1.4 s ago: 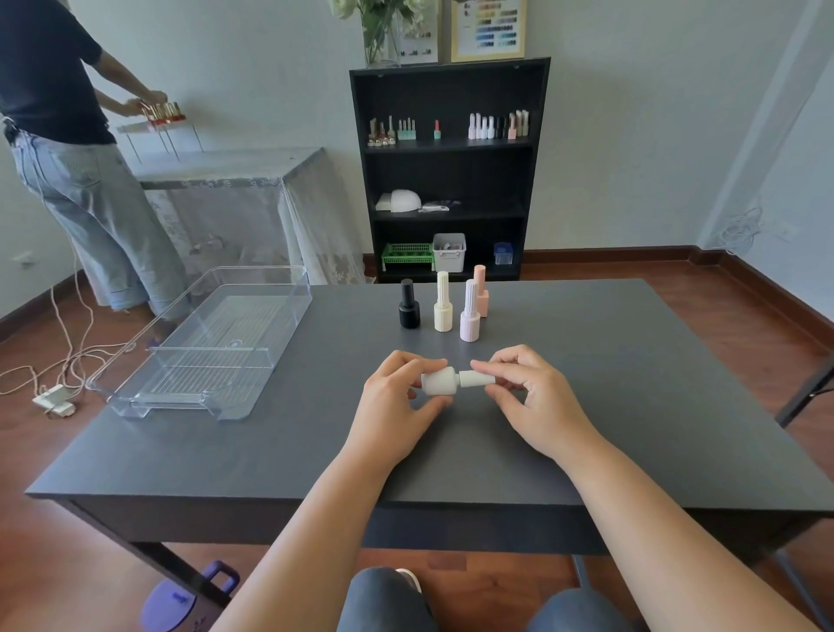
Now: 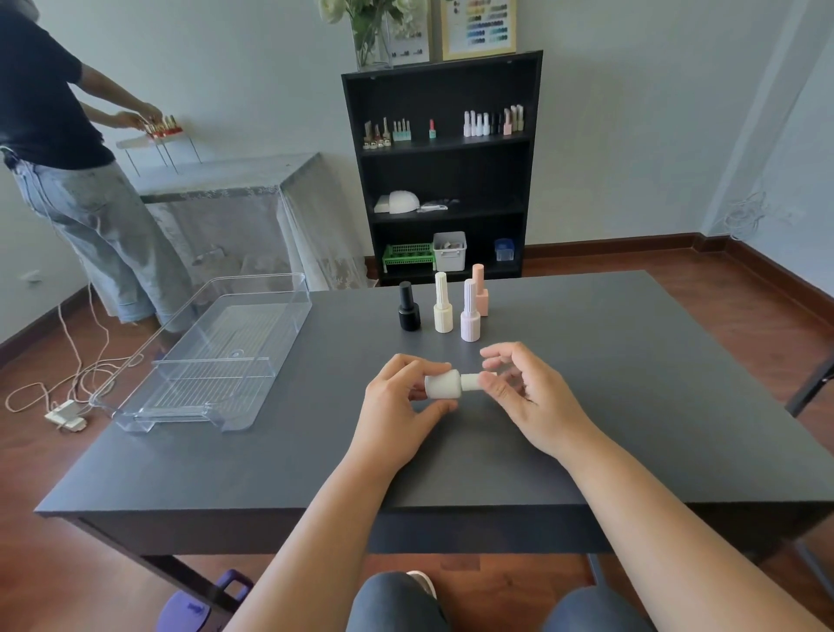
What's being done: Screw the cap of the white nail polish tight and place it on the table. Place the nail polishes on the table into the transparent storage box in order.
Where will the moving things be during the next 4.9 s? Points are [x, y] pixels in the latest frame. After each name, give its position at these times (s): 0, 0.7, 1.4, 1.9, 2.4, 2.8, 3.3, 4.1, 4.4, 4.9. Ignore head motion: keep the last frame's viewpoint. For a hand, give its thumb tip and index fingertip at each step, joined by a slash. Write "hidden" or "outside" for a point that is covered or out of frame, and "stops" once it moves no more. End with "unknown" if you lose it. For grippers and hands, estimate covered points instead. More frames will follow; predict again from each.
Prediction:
white nail polish bottle: [455, 383] [458, 385] [456, 391] [478, 357] [479, 347] stops
cream nail polish bottle: [443, 306] [443, 306] [443, 306] [443, 306] [443, 306] [443, 307] [318, 297] [214, 289] stops
pale lilac nail polish bottle: [469, 315] [469, 315] [469, 315] [469, 315] [469, 315] [468, 314] [376, 306] [239, 288] stops
left hand: [453, 401]/[451, 369] [457, 405]/[456, 372] [458, 411]/[441, 386] [448, 387]/[436, 369] [440, 288]/[440, 260] [442, 290]/[450, 277] [321, 266]/[304, 259] [205, 275]/[207, 268] [208, 275]/[209, 268] [203, 263]/[202, 245]
right hand: [480, 374]/[480, 359] [483, 387]/[481, 380] [473, 388]/[470, 380] [471, 333]/[475, 336] [478, 276]/[476, 271] [470, 290]/[470, 294] [365, 271]/[374, 273] [239, 264]/[237, 267] [233, 266]/[231, 267] [248, 266]/[237, 252]

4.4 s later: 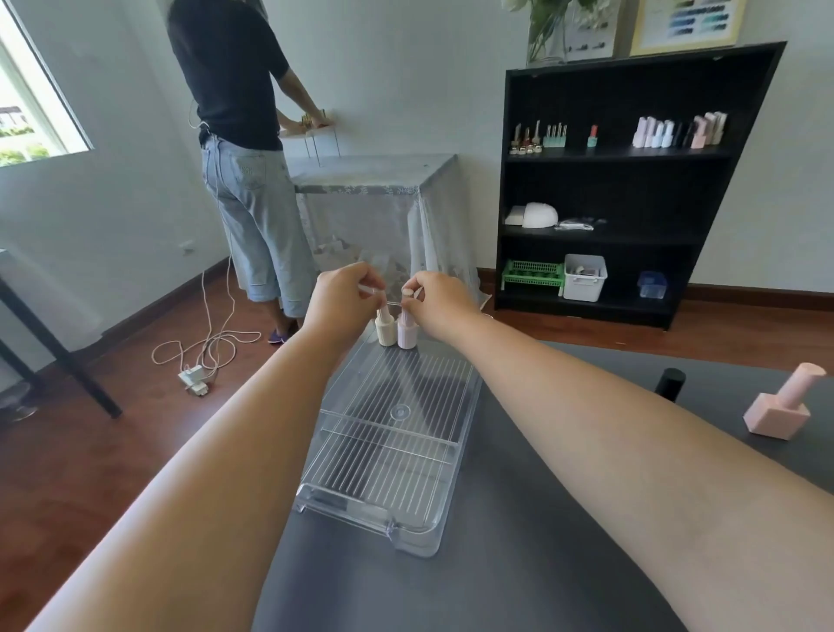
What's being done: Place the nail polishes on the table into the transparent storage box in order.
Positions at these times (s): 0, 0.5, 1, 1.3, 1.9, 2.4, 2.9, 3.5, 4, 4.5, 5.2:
white nail polish bottle: outside outside outside outside [743, 430] [485, 324] [448, 334] stops
black nail polish bottle: [663, 395] [663, 395] [663, 395] [663, 395] [576, 364] [416, 336] [422, 332] stops
square pink nail polish bottle: [782, 407] [782, 407] [782, 407] [782, 407] [782, 407] [782, 407] [782, 407] [782, 407] [782, 407] [661, 359] [467, 337]
left hand: [377, 301]/[381, 294] [378, 289]/[381, 266] [589, 307]/[593, 282] [682, 407]/[686, 356] [583, 349]/[585, 326] [417, 322]/[417, 307] [415, 319]/[418, 306] [420, 338]/[425, 320] [445, 436]/[441, 413] [422, 442]/[429, 424] [429, 440]/[427, 411]
right hand: [407, 294]/[403, 295] [429, 300]/[415, 279] [707, 303]/[693, 292] outside [752, 418]/[750, 400] [496, 304]/[485, 295] [448, 314]/[443, 309] [494, 308]/[475, 282] [770, 396]/[766, 347] [688, 336]/[669, 313] [472, 315]/[462, 301]

